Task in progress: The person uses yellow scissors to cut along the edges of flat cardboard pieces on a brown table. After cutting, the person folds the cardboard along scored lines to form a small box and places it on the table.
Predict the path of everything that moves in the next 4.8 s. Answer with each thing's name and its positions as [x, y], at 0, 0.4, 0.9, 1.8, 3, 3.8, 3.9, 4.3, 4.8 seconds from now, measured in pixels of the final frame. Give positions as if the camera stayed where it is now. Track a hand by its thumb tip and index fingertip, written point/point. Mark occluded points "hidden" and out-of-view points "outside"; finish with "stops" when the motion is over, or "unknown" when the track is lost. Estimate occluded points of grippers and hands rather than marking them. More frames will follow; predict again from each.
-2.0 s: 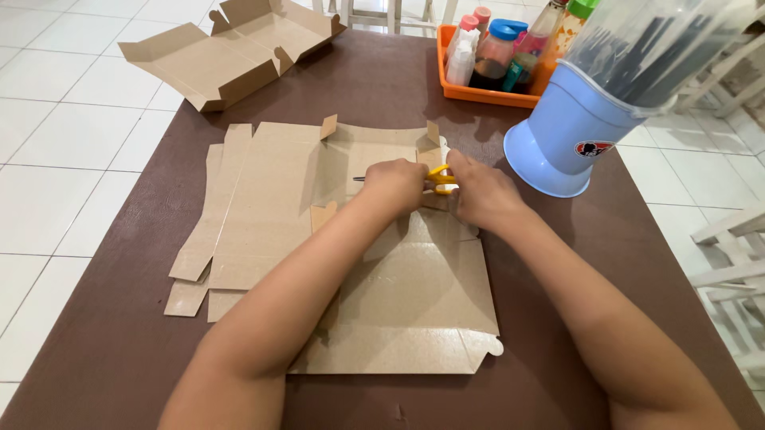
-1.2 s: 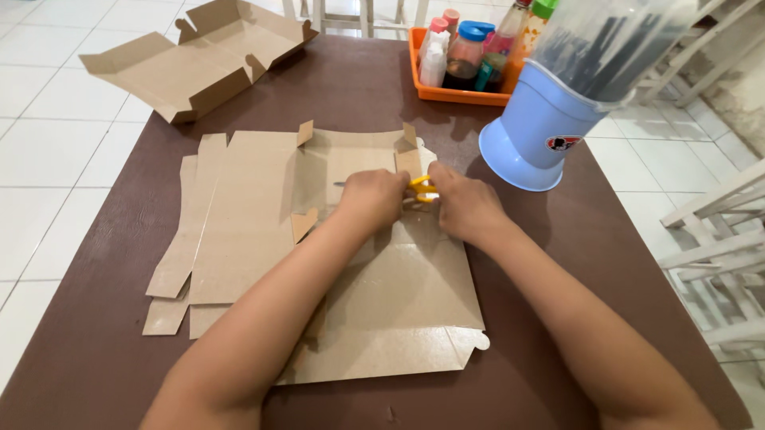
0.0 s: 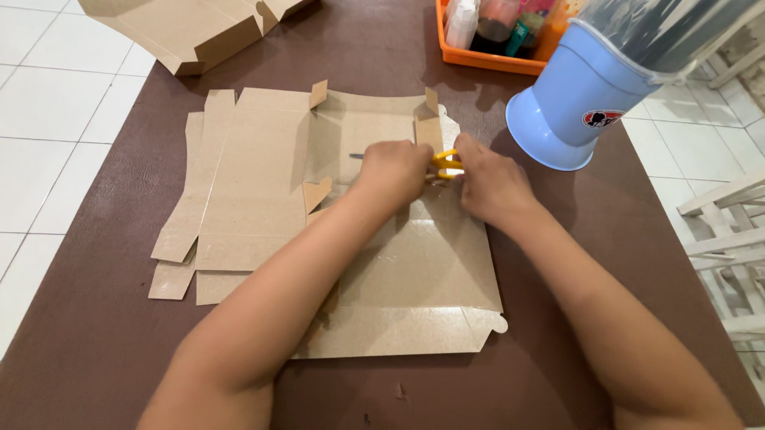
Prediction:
yellow-handled scissors: [435, 162] [435, 163] [436, 165] [435, 166] [435, 171] [431, 141] [429, 135] [424, 105] [426, 95]
cardboard box blank with raised flaps: [397, 225] [398, 225] [399, 224] [399, 226] [398, 230] [396, 217] [396, 215] [392, 206] [390, 207]
left hand: [420, 172]/[418, 165] [418, 179]/[420, 168] [421, 181]/[421, 170] [423, 180]/[421, 171] [424, 187]/[419, 179] [413, 152]/[415, 147] [411, 149]/[413, 143] [408, 115]/[411, 112] [411, 99]/[409, 99]
right hand: [467, 179]/[466, 157] [470, 181]/[466, 158] [469, 184]/[468, 161] [472, 186]/[468, 164] [468, 189]/[467, 167] [457, 160]/[456, 137] [461, 155]/[458, 130] [453, 121]/[452, 96] [450, 106]/[450, 84]

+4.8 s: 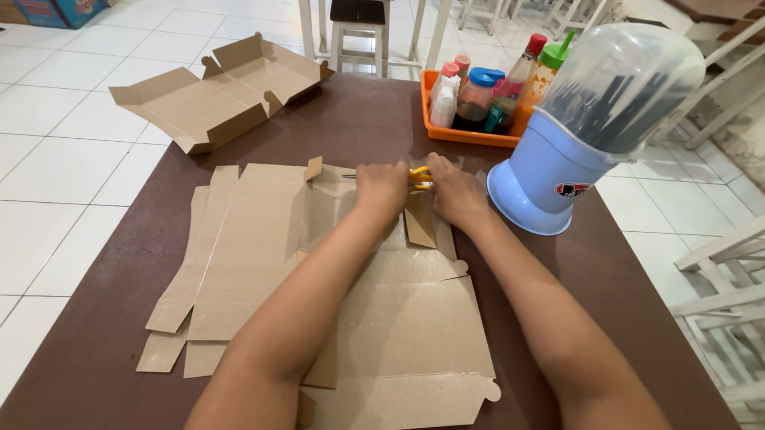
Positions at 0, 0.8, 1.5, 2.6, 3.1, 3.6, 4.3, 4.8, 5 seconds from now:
yellow-handled scissors: [412, 177] [413, 181] [412, 188] [411, 193] [411, 197] [413, 207] [415, 207] [415, 210] [415, 216]
left hand: [399, 181]/[397, 180] [400, 186]/[400, 183] [402, 197]/[406, 189] [400, 207]/[400, 197] [402, 213]/[399, 206] [398, 213]/[398, 210] [411, 219]/[402, 214] [407, 221]/[403, 217] [411, 232]/[402, 225]
right hand: [434, 188]/[432, 169] [436, 194]/[432, 171] [441, 202]/[436, 181] [442, 209]/[436, 188] [444, 213]/[435, 192] [443, 221]/[436, 200] [442, 223]/[439, 200] [441, 228]/[439, 205] [448, 232]/[439, 211]

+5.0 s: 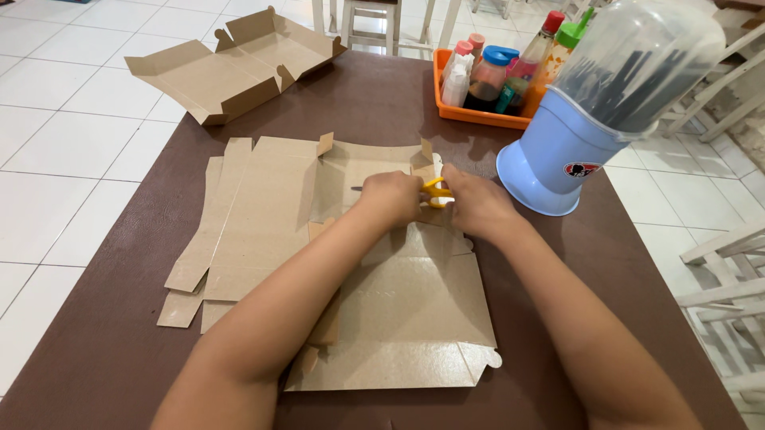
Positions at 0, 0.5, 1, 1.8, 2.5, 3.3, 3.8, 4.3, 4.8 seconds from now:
yellow-handled scissors: [426, 189] [425, 187] [424, 196] [431, 210] [414, 197] [407, 199] [414, 196] [415, 203] [421, 198]
cardboard box blank with raised flaps: [392, 256] [392, 257] [392, 261] [398, 267] [390, 264] [391, 253] [381, 244] [381, 247] [383, 238]
left hand: [421, 204]/[412, 198] [416, 197]/[411, 191] [418, 215]/[411, 203] [421, 223]/[417, 212] [418, 255]/[401, 198] [412, 256]/[390, 204] [412, 205]/[399, 194] [410, 221]/[401, 213] [405, 218]/[406, 205]
right hand: [457, 204]/[450, 183] [452, 204]/[451, 185] [450, 211]/[448, 189] [459, 226]/[458, 207] [467, 248]/[493, 241] [454, 247]/[445, 229] [455, 262]/[422, 232] [457, 216]/[461, 178] [450, 212]/[443, 192]

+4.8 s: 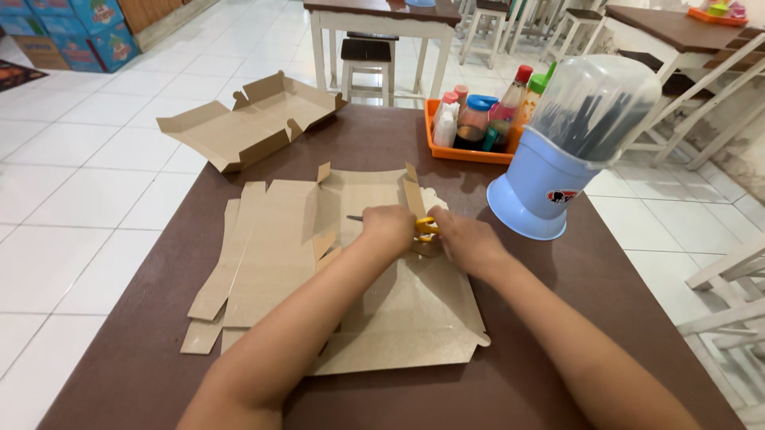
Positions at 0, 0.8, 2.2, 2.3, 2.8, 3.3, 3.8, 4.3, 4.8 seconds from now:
left hand: [404, 244]/[404, 233] [419, 247]/[411, 218] [421, 248]/[409, 223] [422, 249]/[409, 222] [420, 250]/[409, 222] [420, 250]/[408, 221] [405, 229]/[411, 215] [405, 229]/[409, 219] [406, 234]/[409, 223]

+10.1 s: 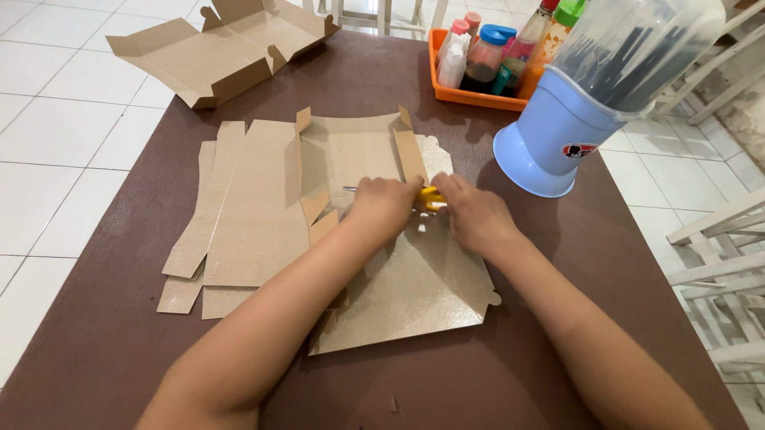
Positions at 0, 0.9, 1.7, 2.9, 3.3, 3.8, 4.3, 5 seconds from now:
yellow-handled scissors: [422, 196] [423, 192] [421, 194] [420, 179] [399, 195] [403, 168] [396, 166] [385, 150]
cardboard box blank with raised flaps: [377, 227] [378, 226] [376, 229] [376, 229] [374, 220] [367, 196] [375, 183] [366, 164]
left hand: [410, 203]/[412, 194] [412, 202]/[410, 192] [408, 200]/[411, 191] [419, 197]/[399, 185] [397, 261]/[377, 198] [414, 233]/[378, 172] [415, 234]/[377, 170] [398, 222]/[368, 153]
right hand: [455, 209]/[440, 188] [455, 211]/[442, 189] [446, 209]/[438, 188] [459, 191]/[475, 167] [457, 210]/[474, 193] [444, 222]/[474, 221] [448, 219]/[466, 205] [426, 224]/[425, 180]

